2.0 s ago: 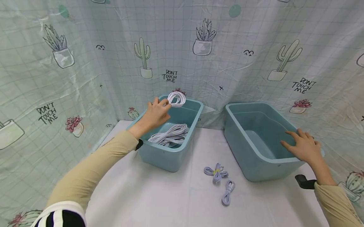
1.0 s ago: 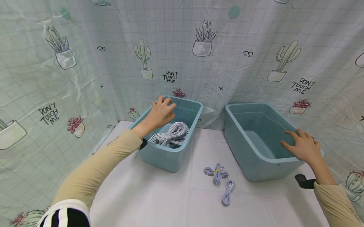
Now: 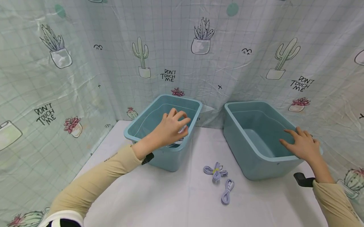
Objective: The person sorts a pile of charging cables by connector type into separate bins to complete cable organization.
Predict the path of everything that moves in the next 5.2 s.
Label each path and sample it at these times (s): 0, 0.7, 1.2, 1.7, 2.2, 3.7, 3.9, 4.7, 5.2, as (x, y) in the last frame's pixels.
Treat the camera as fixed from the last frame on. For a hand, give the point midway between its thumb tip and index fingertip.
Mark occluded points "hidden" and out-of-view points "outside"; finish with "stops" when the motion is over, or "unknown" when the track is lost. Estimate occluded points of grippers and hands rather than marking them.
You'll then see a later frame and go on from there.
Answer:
purple cable bundle with yellow tie: (217, 172) (217, 172) (217, 172) (217, 172) (218, 169) (218, 167) (218, 164) (223, 152) (226, 144)
left hand: (187, 126) (208, 157) (217, 175) (217, 180) (216, 176) (217, 175) (218, 172) (225, 159) (232, 152)

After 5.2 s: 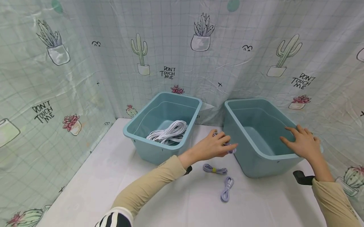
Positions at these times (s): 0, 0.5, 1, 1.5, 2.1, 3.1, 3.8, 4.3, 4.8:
purple cable bundle with yellow tie: (226, 143) (235, 133) (249, 126) (262, 125) (267, 120) hidden hidden (249, 129) (249, 129)
left hand: (232, 150) (243, 140) (257, 133) (268, 132) (270, 125) (261, 129) (256, 140) (243, 152) (232, 164)

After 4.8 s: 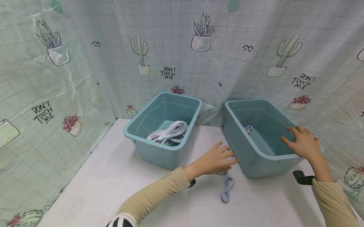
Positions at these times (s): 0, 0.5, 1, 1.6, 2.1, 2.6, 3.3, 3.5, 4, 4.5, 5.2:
purple cable bundle with yellow tie: (222, 173) (222, 173) (218, 170) (219, 170) (219, 169) (218, 165) (220, 161) (221, 159) (222, 153) (225, 142) (239, 125)
left hand: (233, 165) (221, 166) (215, 169) (213, 171) (214, 169) (215, 162) (217, 158) (218, 157) (219, 150) (224, 143) (237, 126)

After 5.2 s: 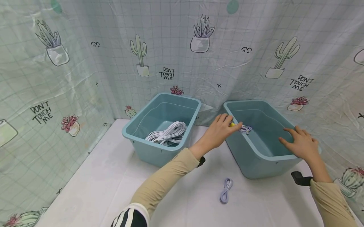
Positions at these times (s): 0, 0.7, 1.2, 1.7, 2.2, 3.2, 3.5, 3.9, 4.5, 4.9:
purple cable bundle with yellow tie: (237, 126) (251, 118) (258, 118) (265, 119) (262, 129) (262, 147) stops
left hand: (235, 127) (248, 119) (257, 118) (262, 120) (266, 116) (259, 130) (252, 138) (245, 150) (235, 168) (230, 180)

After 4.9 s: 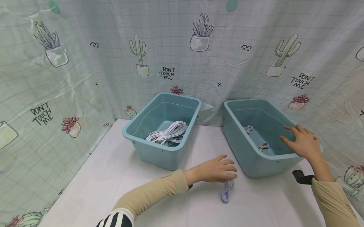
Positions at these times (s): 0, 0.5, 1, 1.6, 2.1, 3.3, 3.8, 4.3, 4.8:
purple figure-eight cable bundle: (227, 190) (227, 190) (227, 190) (226, 191) (225, 191) (228, 174) (235, 163) (242, 152) (251, 138)
left hand: (231, 179) (231, 186) (229, 190) (225, 189) (224, 189) (226, 172) (231, 162) (238, 151) (247, 138)

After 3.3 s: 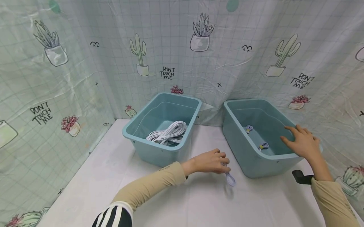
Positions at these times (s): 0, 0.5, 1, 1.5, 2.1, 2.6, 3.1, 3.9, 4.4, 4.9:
purple figure-eight cable bundle: (227, 174) (234, 163) (242, 152) (251, 138) (253, 130) (261, 125) (266, 121) hidden hidden hidden
left hand: (226, 172) (230, 162) (237, 151) (247, 138) (249, 130) (258, 126) (263, 121) (260, 114) (256, 118) (254, 126)

